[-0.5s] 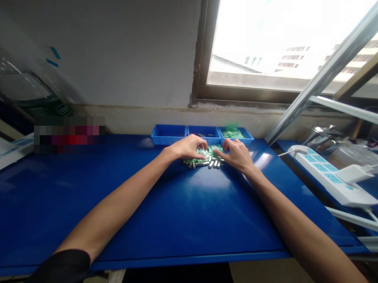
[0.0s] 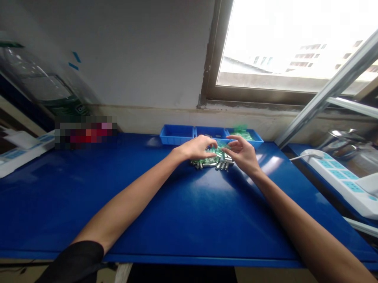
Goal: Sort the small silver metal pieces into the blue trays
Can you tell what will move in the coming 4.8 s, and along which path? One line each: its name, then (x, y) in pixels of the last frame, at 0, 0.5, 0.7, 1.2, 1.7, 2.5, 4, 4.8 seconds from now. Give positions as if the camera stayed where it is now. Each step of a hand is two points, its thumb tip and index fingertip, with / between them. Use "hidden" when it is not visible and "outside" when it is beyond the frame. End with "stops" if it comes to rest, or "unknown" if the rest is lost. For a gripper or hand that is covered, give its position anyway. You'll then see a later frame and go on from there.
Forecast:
small green plastic bag: (222, 145) (239, 136) (239, 136) (239, 136) (239, 136) hidden hidden hidden
small green plastic bag: hidden hidden hidden hidden (210, 154) (229, 136) (239, 134) hidden
small green plastic bag: (200, 159) (200, 159) (200, 159) (200, 159) (200, 159) (200, 159) (211, 145) (237, 132)
left hand: (216, 156)/(218, 149) (218, 157)/(221, 152) (218, 157)/(221, 152) (218, 158)/(221, 153) (212, 162)/(215, 152) (212, 150)/(214, 144) (207, 143)/(213, 142) (217, 152)/(221, 146)
right hand: (222, 148)/(226, 141) (248, 139)/(244, 137) (244, 140)/(245, 138) (246, 140)/(244, 142) (216, 159)/(217, 155) (232, 140)/(233, 139) (218, 151)/(217, 140) (235, 145)/(236, 136)

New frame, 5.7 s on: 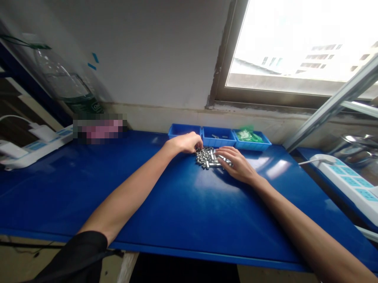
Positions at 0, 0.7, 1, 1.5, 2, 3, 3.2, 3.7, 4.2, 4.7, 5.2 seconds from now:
short silver metal piece: hidden hidden (204, 147) (195, 130) hidden hidden hidden hidden hidden hidden hidden
silver metal cylinder: hidden hidden hidden hidden hidden hidden hidden hidden hidden (219, 149) (226, 133)
left hand: (193, 151)/(202, 152) (198, 150)/(205, 148) (202, 149)/(208, 147) (196, 132)/(197, 131) (198, 139)/(201, 139) (199, 148)/(204, 151) (200, 140)/(204, 139) (200, 141)/(204, 140) (192, 142)/(197, 136) (196, 148)/(201, 147) (194, 151)/(198, 149)
right hand: (219, 161)/(213, 156) (218, 161)/(213, 156) (218, 161)/(213, 156) (218, 160)/(213, 156) (218, 159)/(213, 153) (218, 160)/(212, 154) (218, 159)/(213, 153) (218, 157)/(214, 153) (217, 154)/(213, 152) (218, 150)/(217, 151) (223, 148)/(225, 135)

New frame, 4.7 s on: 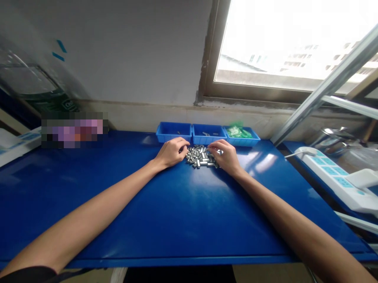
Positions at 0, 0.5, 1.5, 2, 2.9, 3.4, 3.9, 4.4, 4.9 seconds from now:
silver metal cylinder: (209, 147) (215, 130) hidden hidden hidden hidden hidden hidden hidden
short silver metal piece: hidden hidden (185, 146) (179, 130) hidden hidden hidden hidden hidden
short silver metal piece: hidden hidden hidden hidden hidden (186, 150) (187, 142) hidden hidden
left hand: (186, 147)/(191, 145) (184, 150)/(189, 148) (184, 148)/(187, 146) (181, 134)/(179, 128) (184, 150)/(189, 149) (184, 151)/(189, 150) (186, 143)/(189, 143) (182, 141)/(187, 139) (184, 147)/(190, 148)
right hand: (209, 148)/(208, 149) (214, 145)/(215, 132) (211, 151)/(204, 146) (211, 151)/(205, 149) (210, 151)/(207, 151) (210, 151)/(207, 151) (211, 151)/(208, 150) (212, 150)/(207, 149) (214, 149)/(210, 147)

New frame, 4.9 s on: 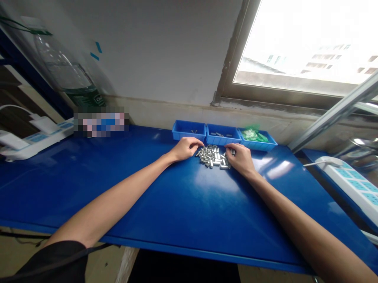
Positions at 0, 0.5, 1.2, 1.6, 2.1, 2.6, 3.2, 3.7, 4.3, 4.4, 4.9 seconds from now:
short silver metal piece: hidden hidden hidden hidden (202, 149) (198, 128) hidden hidden hidden hidden hidden
silver metal cylinder: hidden hidden hidden hidden hidden hidden hidden hidden hidden (220, 148) (228, 143)
left hand: (198, 146)/(204, 147) (199, 147)/(207, 147) (200, 149)/(205, 149) (201, 149)/(205, 149) (203, 149)/(203, 148) (200, 133)/(198, 128) (196, 146)/(201, 143) (200, 148)/(203, 147) (199, 139)/(202, 136) (200, 143)/(203, 141) (203, 148)/(207, 148)
right hand: (228, 150)/(223, 148) (226, 147)/(226, 147) (229, 147)/(228, 136) (230, 148)/(225, 140) (229, 149)/(224, 148) (221, 152)/(217, 150) (221, 152)/(218, 149) (225, 148)/(220, 146) (223, 152)/(219, 148) (222, 151)/(218, 147) (230, 143)/(230, 142)

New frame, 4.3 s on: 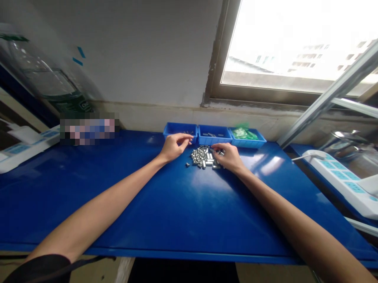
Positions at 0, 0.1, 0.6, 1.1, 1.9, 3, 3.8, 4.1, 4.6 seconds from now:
silver metal cylinder: hidden (212, 148) (219, 143) hidden hidden hidden hidden hidden hidden
left hand: (190, 140)/(193, 138) (191, 144)/(195, 142) (194, 150)/(199, 149) (193, 151)/(197, 151) (194, 150)/(194, 149) (195, 144)/(191, 144) (193, 146)/(195, 145) (193, 147)/(195, 146) (196, 151)/(204, 147)
right hand: (215, 152)/(210, 149) (214, 151)/(210, 148) (220, 143)/(220, 142) (219, 147)/(216, 138) (220, 152)/(217, 150) (220, 149)/(219, 151) (220, 150)/(222, 151) (220, 146)/(220, 148) (222, 143)/(220, 140)

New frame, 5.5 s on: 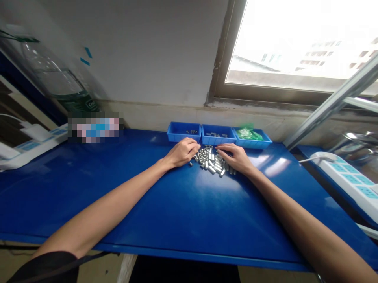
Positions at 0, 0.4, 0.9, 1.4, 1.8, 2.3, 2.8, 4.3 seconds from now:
silver metal cylinder: hidden (215, 151) (223, 147) hidden hidden hidden hidden hidden
left hand: (200, 148)/(204, 149) (199, 148)/(201, 151) (191, 149)/(197, 149) (195, 151)/(195, 151) (194, 150)/(196, 147) (193, 133)/(193, 127) (194, 136)/(198, 130) (195, 151)/(200, 151)
right hand: (220, 151)/(215, 151) (217, 153)/(214, 155) (223, 148)/(223, 145) (226, 145)/(226, 136) (229, 145)/(226, 141) (218, 153)/(213, 148) (215, 153)/(210, 150) (196, 135)/(191, 132)

